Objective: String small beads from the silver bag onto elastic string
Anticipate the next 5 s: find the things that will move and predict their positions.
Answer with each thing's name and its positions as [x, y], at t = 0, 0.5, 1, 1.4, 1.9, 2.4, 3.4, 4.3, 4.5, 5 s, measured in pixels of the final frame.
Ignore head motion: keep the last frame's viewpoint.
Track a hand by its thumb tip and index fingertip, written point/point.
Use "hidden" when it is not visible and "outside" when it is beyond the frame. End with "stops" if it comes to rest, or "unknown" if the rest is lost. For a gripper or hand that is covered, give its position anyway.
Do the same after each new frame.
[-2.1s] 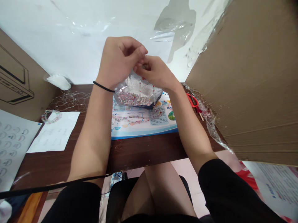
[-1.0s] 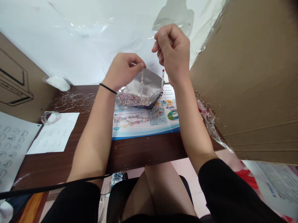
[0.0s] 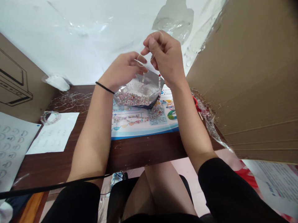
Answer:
beaded elastic string: [159, 81] [165, 73] [151, 71] [152, 73] [165, 88] [145, 79] [146, 87] [149, 78] [166, 83] [151, 80]
left hand: [139, 71]/[146, 65] [145, 80]/[144, 82] [140, 57]/[140, 58] [111, 44]/[105, 45] [98, 36]/[97, 37] [143, 74]/[140, 85] [111, 55]/[113, 53] [152, 72]/[156, 62] [153, 73]/[153, 77] [154, 74]/[154, 73]
right hand: [148, 36]/[146, 49] [178, 9]/[170, 19] [149, 44]/[150, 56] [144, 61]/[147, 69] [154, 68]/[153, 71] [151, 81]/[143, 71] [179, 87]/[177, 95] [151, 61]/[154, 65] [154, 49]/[157, 55] [152, 52]/[155, 56]

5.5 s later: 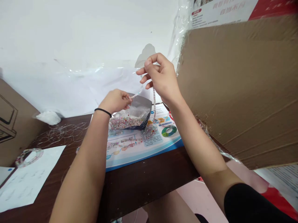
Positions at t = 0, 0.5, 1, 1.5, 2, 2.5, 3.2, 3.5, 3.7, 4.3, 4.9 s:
beaded elastic string: [141, 90] [136, 90] [142, 101] [156, 99] [129, 99] [135, 100] [144, 91] [148, 88] [135, 89] [136, 93] [138, 88]
left hand: [132, 103]/[132, 104] [122, 79]/[127, 72] [136, 86]/[140, 78] [136, 96]/[136, 96] [128, 75]/[128, 75] [135, 91]/[137, 75] [144, 117]/[145, 117] [138, 95]/[138, 93] [132, 82]/[133, 78] [136, 76]/[133, 69] [130, 90]/[136, 86]
right hand: [144, 59]/[147, 67] [137, 67]/[142, 73] [135, 74]/[138, 78] [148, 52]/[150, 59] [129, 86]/[128, 82] [134, 77]/[131, 80] [146, 59]/[142, 62] [146, 62]/[141, 62] [140, 68]/[137, 68] [131, 70]/[134, 75] [132, 73]/[132, 79]

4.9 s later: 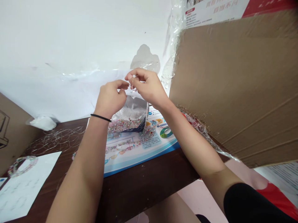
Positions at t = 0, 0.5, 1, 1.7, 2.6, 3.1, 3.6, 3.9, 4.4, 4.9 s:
beaded elastic string: [133, 90] [130, 90] [140, 92] [134, 96] [138, 94] [139, 96] [135, 102] [136, 102] [137, 102] [139, 100]
left hand: [125, 92]/[131, 88] [129, 93]/[136, 78] [136, 92]/[136, 97] [125, 81]/[126, 80] [139, 97]/[141, 100] [128, 82]/[130, 82] [127, 73]/[132, 80] [131, 76]/[135, 84] [127, 75]/[134, 76] [130, 76]/[135, 76]
right hand: [126, 76]/[127, 81] [128, 82]/[130, 84] [132, 72]/[134, 76] [123, 80]/[129, 84] [130, 62]/[128, 72] [129, 70]/[130, 80] [121, 87]/[125, 94] [123, 86]/[124, 89] [123, 80]/[121, 82] [125, 77]/[125, 83]

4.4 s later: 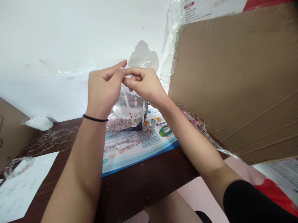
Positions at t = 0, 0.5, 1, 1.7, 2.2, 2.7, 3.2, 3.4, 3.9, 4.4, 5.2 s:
beaded elastic string: [135, 100] [137, 98] [148, 90] [147, 90] [144, 92] [142, 93] [157, 95] [140, 95] [131, 99] [144, 83] [136, 91]
left hand: [124, 72]/[132, 73] [127, 74]/[133, 73] [136, 103]/[137, 106] [118, 80]/[124, 78] [120, 88]/[127, 84] [132, 83]/[137, 74] [130, 93]/[133, 95] [123, 82]/[127, 81] [123, 78]/[129, 69] [136, 110]/[138, 113] [118, 79]/[127, 76]
right hand: [120, 77]/[118, 80] [122, 74]/[122, 81] [135, 55]/[130, 57] [134, 54]/[129, 56] [128, 59]/[126, 64] [124, 63]/[124, 71] [147, 46]/[143, 52] [129, 69]/[130, 77] [119, 82]/[125, 93] [152, 40]/[148, 54] [137, 50]/[135, 65]

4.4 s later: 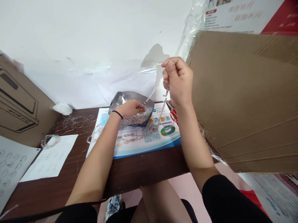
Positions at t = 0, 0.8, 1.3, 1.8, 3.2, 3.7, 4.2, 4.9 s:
beaded elastic string: [155, 89] [147, 97] [147, 97] [146, 98] [145, 97] [146, 101] [159, 87] [150, 104]
left hand: [144, 110]/[145, 112] [133, 85]/[141, 82] [132, 94]/[139, 94] [146, 93]/[151, 88] [138, 84]/[141, 70] [147, 94]/[147, 98] [142, 102]/[139, 106] [142, 101]/[146, 99]
right hand: [167, 59]/[162, 69] [154, 66]/[149, 75] [151, 67]/[148, 78] [145, 73]/[143, 82] [141, 77]/[140, 88] [149, 69]/[145, 80] [179, 54]/[164, 62] [141, 77]/[139, 86]

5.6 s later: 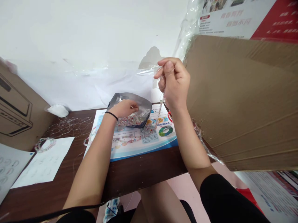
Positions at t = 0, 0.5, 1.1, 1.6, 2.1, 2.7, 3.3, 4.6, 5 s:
beaded elastic string: [162, 104] [153, 104] [168, 113] [161, 138] [132, 139] [134, 136] [138, 142] [134, 113] [167, 117]
left hand: [138, 110]/[138, 112] [133, 85]/[134, 89] [137, 117]/[139, 123] [140, 158]/[138, 159] [116, 144]/[116, 143] [98, 141]/[104, 139] [143, 150]/[143, 147] [82, 115]/[84, 118] [74, 101]/[88, 109]
right hand: [171, 60]/[157, 66] [147, 72]/[142, 81] [174, 90]/[168, 99] [175, 134]/[170, 132] [150, 137]/[146, 138] [165, 138]/[163, 141] [139, 143]/[138, 144] [184, 105]/[184, 108] [184, 106]/[183, 108]

